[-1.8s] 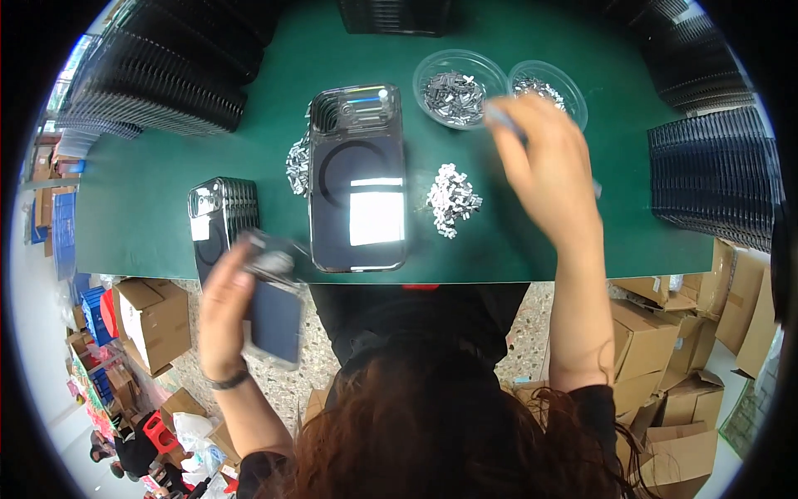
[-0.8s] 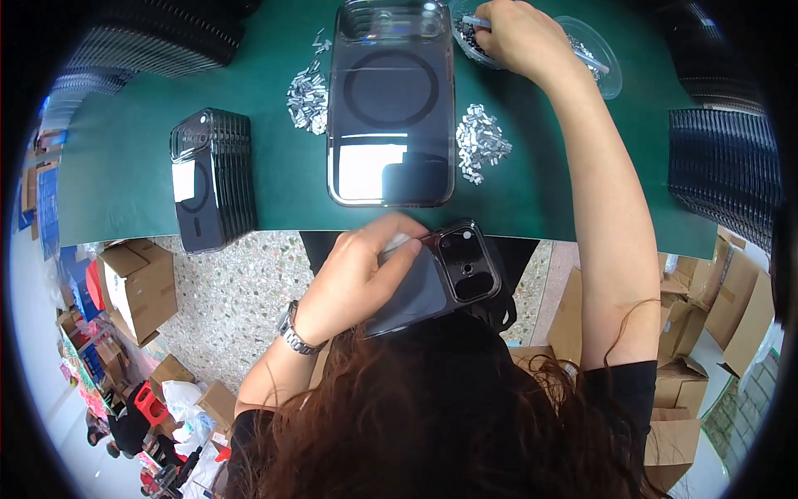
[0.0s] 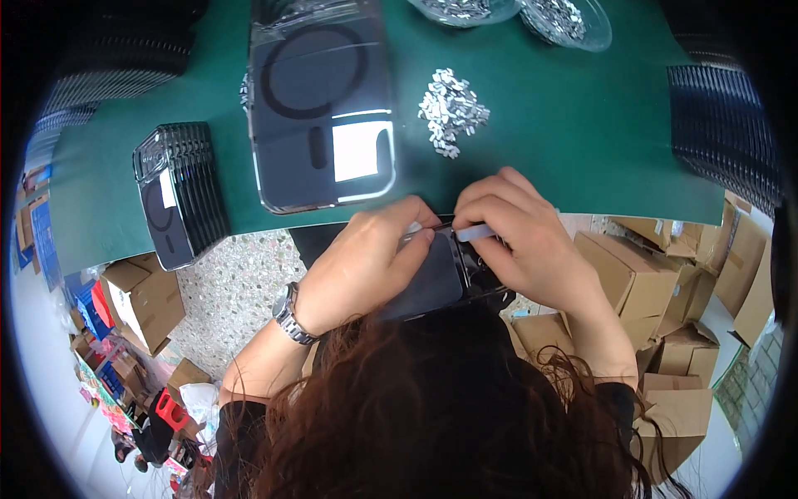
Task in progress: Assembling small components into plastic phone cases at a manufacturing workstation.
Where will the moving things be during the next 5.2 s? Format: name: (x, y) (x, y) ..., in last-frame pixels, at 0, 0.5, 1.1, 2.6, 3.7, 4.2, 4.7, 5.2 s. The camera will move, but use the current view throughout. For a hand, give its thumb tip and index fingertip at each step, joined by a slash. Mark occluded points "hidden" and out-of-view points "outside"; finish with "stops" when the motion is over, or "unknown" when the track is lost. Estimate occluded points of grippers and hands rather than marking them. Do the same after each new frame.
clear phone case with magnetic ring: (430, 271) (433, 276) (437, 292) (428, 297) (411, 282) (413, 279) (420, 285) (417, 290)
pale blue pen-like tool: (509, 227) (502, 236) (520, 264) (511, 260) (509, 173) (524, 212) (502, 247) (498, 258)
left hand: (433, 232)/(429, 226) (426, 237)/(421, 229) (438, 260)/(434, 254) (423, 264)/(422, 256) (420, 246)/(415, 238) (416, 237)/(414, 227) (422, 244)/(421, 237) (420, 251)/(420, 239)
right hand: (475, 231)/(470, 221) (460, 238)/(459, 235) (470, 268)/(464, 240) (463, 272)/(455, 241) (464, 158)/(465, 151) (476, 204)/(474, 192) (463, 245)/(459, 234) (450, 248)/(450, 239)

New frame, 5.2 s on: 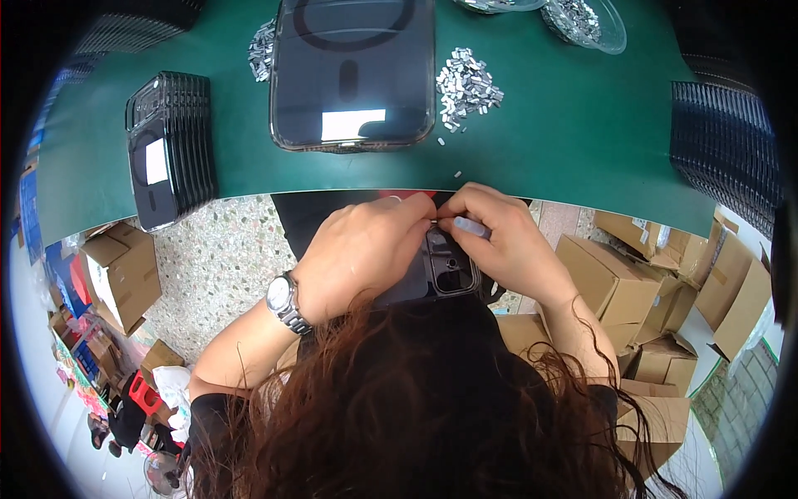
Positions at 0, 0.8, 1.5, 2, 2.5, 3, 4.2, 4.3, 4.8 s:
clear phone case with magnetic ring: (411, 268) (406, 276) (400, 291) (405, 296) (403, 297) (400, 299) (414, 288) (411, 288) (366, 266)
pale blue pen-like tool: (499, 240) (489, 252) (484, 261) (499, 255) (496, 255) (490, 256) (511, 260) (500, 256) (493, 232)
left hand: (418, 226)/(418, 215) (417, 238)/(413, 232) (421, 254)/(418, 248) (428, 254)/(416, 249) (412, 260)/(408, 248) (412, 262)/(408, 247) (411, 258)/(411, 248) (404, 257)/(408, 246) (363, 286)/(370, 237)
right hand: (449, 226)/(450, 217) (449, 245)/(444, 229) (440, 260)/(440, 245) (455, 268)/(461, 258) (447, 266)/(446, 255) (446, 272)/(430, 239) (466, 271)/(454, 231) (460, 268)/(442, 224) (445, 238)/(426, 210)

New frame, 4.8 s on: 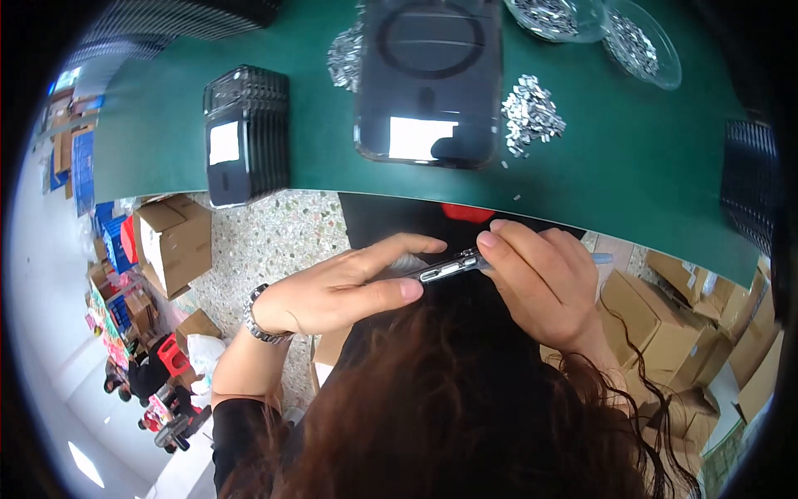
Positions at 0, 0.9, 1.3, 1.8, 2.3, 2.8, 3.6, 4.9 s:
clear phone case with magnetic ring: (424, 274) (216, 146) stops
clear phone case with magnetic ring: (430, 69) (430, 69) (430, 69) (430, 69) (415, 42) (216, 207) (468, 285) (453, 293)
pale blue pen-like tool: (544, 261) (575, 239) (575, 233) (579, 228) (573, 230) (565, 218) (557, 263) (553, 282)
left hand: (419, 292)/(431, 248) (252, 160)/(187, 129) (241, 142)/(175, 115) (256, 157)/(182, 119) (485, 74)/outside (179, 207)/(177, 157) (481, 249)/(474, 246) (483, 270)/(477, 255)
right hand: (500, 259)/(487, 232) (549, 224)/(556, 200) (553, 218)/(559, 196) (554, 214)/(562, 193) (549, 213)/(550, 190) (530, 209)/(523, 195) (520, 260)/(520, 249) (505, 275)/(511, 260)

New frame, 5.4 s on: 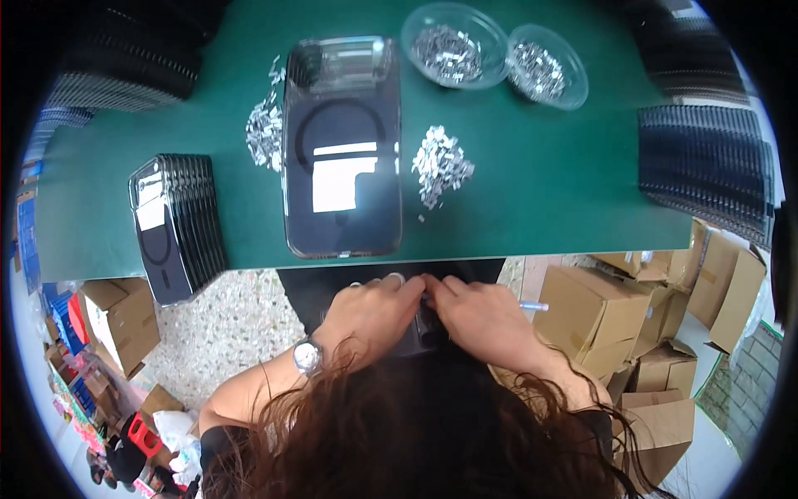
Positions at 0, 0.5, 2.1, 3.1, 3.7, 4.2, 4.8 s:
clear phone case with magnetic ring: (405, 327) (402, 329) (396, 326) (417, 324) (423, 325) stops
pale blue pen-like tool: (486, 301) (487, 290) (484, 292) (526, 65) (506, 284) (494, 300) (489, 292)
left hand: (408, 302)/(407, 291) (409, 294)/(410, 284) (407, 295)/(401, 288) (409, 301)/(414, 288) (424, 297)/(421, 288) (421, 301)/(420, 294) (428, 302)/(428, 289)
right hand: (436, 303)/(432, 280) (437, 296)/(436, 277) (441, 299)/(436, 286) (474, 56)/(473, 48) (464, 303)/(459, 289) (462, 310)/(456, 300) (454, 300)/(458, 292)

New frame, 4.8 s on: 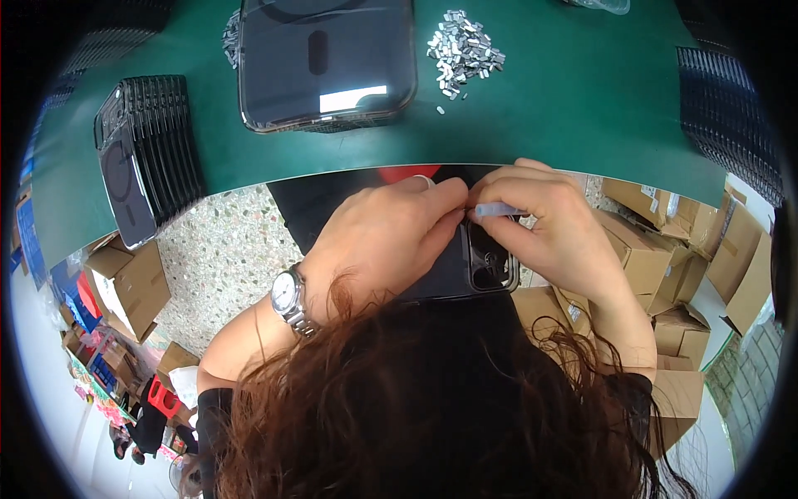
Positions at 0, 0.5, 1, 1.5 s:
clear phone case with magnetic ring: (439, 259) (436, 255) (428, 259) (415, 266)
pale blue pen-like tool: (526, 210) (515, 206) (516, 217) (505, 228)
left hand: (448, 221)/(448, 204) (432, 213)/(432, 203) (427, 224)/(425, 212) (411, 231)/(405, 220)
right hand: (482, 217)/(487, 208) (473, 219)/(477, 210) (467, 224)/(468, 208) (447, 229)/(451, 214)

